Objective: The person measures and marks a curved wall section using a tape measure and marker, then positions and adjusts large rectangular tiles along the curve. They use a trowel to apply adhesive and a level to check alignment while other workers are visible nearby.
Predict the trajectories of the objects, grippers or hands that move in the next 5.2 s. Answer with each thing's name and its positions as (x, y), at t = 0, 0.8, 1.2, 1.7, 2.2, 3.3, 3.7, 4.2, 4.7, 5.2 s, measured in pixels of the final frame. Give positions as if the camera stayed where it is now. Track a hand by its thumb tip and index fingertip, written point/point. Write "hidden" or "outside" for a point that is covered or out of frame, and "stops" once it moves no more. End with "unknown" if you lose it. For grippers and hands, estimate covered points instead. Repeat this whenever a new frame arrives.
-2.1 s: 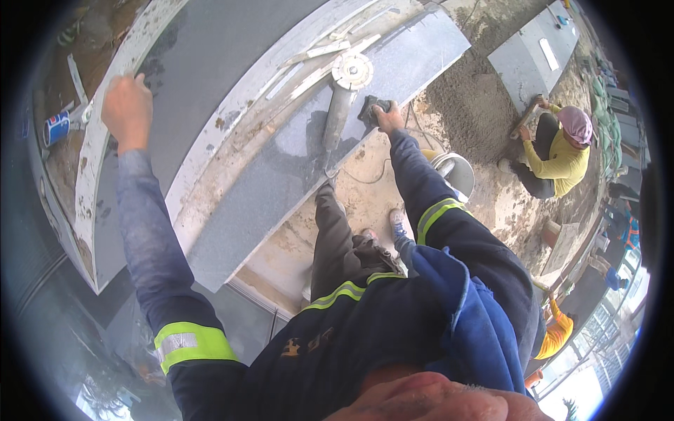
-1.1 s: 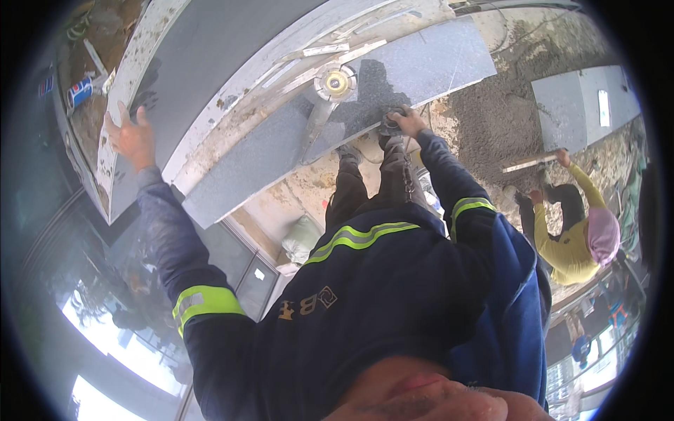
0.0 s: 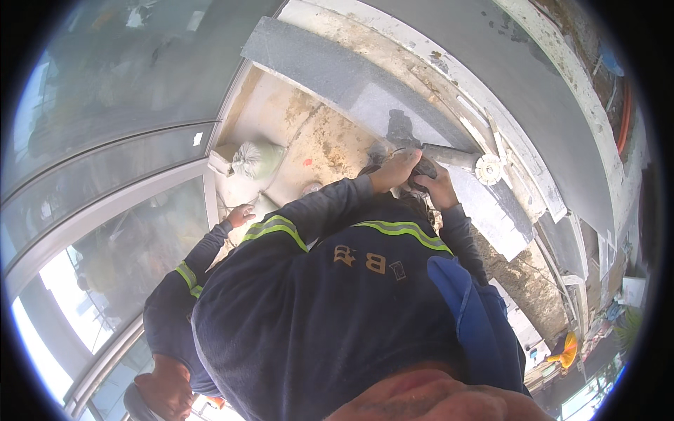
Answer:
green tape measure with dark case: (420, 172) (462, 263) (475, 246) (468, 253) (452, 210) (482, 261) (485, 170) (464, 149) stops
angle grinder: (458, 159) (452, 157) (437, 142) (357, 99) (347, 88) stops
left hand: (421, 156)/(420, 156) (444, 164)/(452, 145) (450, 144)/(439, 137) (364, 93)/(358, 103) (359, 82)/(345, 99) (279, 5)/(284, 8) (366, 53)/(362, 51) (372, 108)/(374, 111) (380, 106)/(381, 110) (380, 112)/(380, 116)
right hand: (418, 179)/(416, 158) (466, 262)/(467, 253) (479, 245)/(478, 244) (468, 247)/(469, 243) (450, 210)/(456, 200) (478, 247)/(477, 244) (478, 152)/(478, 159) (451, 132)/(454, 140) stops

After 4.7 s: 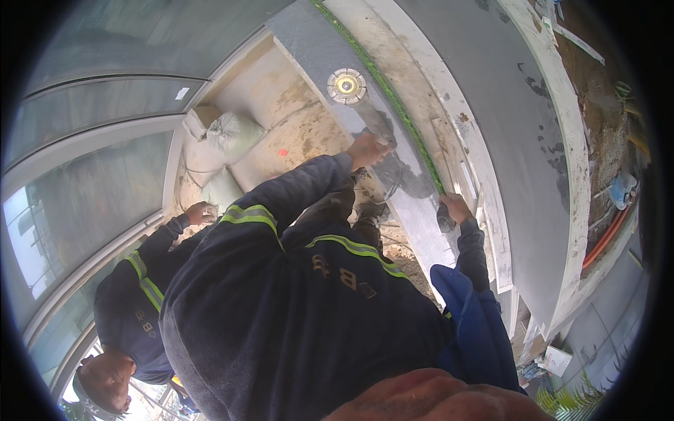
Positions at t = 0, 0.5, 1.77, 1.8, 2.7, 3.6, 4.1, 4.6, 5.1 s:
green tape measure with dark case: (447, 216) (442, 214) (448, 223) (449, 233) (473, 315) (473, 298) (471, 294) (471, 298) (478, 290)
left hand: (389, 149)/(388, 150) (387, 153)/(383, 155) (379, 156)/(377, 155) (381, 160)/(379, 157) (466, 252)/(473, 245) (471, 280)/(470, 276) stops
right hand: (440, 198)/(440, 204) (437, 195)/(436, 202) (447, 209)/(445, 210) (450, 216)/(448, 218) (472, 309)/(474, 303) (473, 293)/(475, 291) (468, 289)/(478, 286) (466, 292)/(479, 287) (481, 284)/(493, 281)

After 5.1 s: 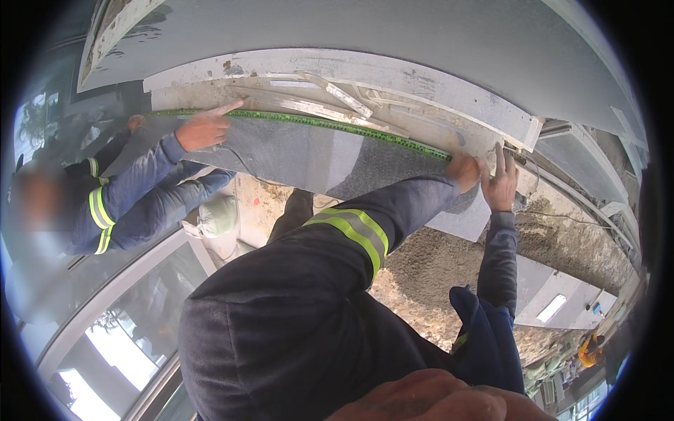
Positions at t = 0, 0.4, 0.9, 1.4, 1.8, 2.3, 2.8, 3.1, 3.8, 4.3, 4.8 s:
green tape measure with dark case: (493, 174) (519, 200) (515, 201) hidden hidden hidden hidden hidden hidden (502, 192) (514, 207)
thin white tile strip: (349, 100) (330, 87) (509, 205) (495, 218) hidden hidden hidden hidden hidden (507, 217) (537, 202)
left hand: (480, 172)/(477, 172) (484, 177)/(483, 178) (492, 180)/(490, 175) (494, 170)/(488, 166) (492, 165)/(486, 158) (494, 160)/(488, 152) (495, 164)/(489, 155) (495, 167)/(488, 160) (490, 169)/(480, 160) (487, 166)/(483, 160) (485, 170)/(482, 168)
right hand: (475, 162)/(491, 142) (347, 101)/(348, 92) (491, 226)/(505, 213) (482, 233)/(493, 214) (487, 237)/(490, 226) (501, 234)/(504, 219) (499, 233)/(505, 217) (500, 232)/(503, 218) (497, 216)/(498, 202) (496, 235)/(512, 224) (503, 190)/(525, 193)

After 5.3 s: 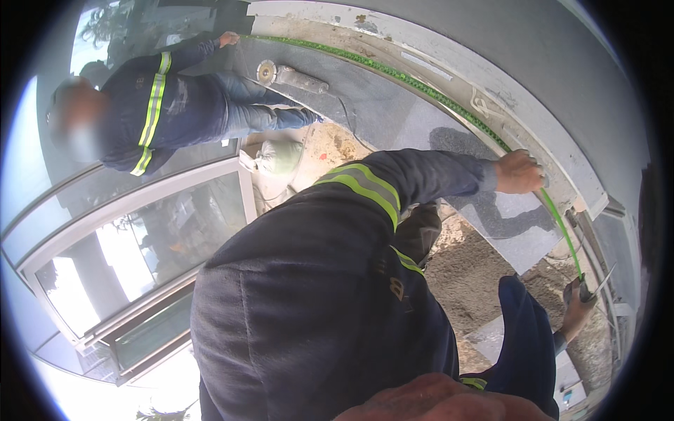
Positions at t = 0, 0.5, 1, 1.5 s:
green tape measure with dark case: (577, 292) (533, 359) (487, 375) hidden
left hand: (531, 188)/(528, 183) (436, 141)/(433, 131) (397, 167)/(406, 154) (395, 194)/(413, 179)
right hand: (578, 283)/(586, 293) (539, 354)/(549, 362) (491, 360)/(496, 376) (427, 325)/(421, 330)

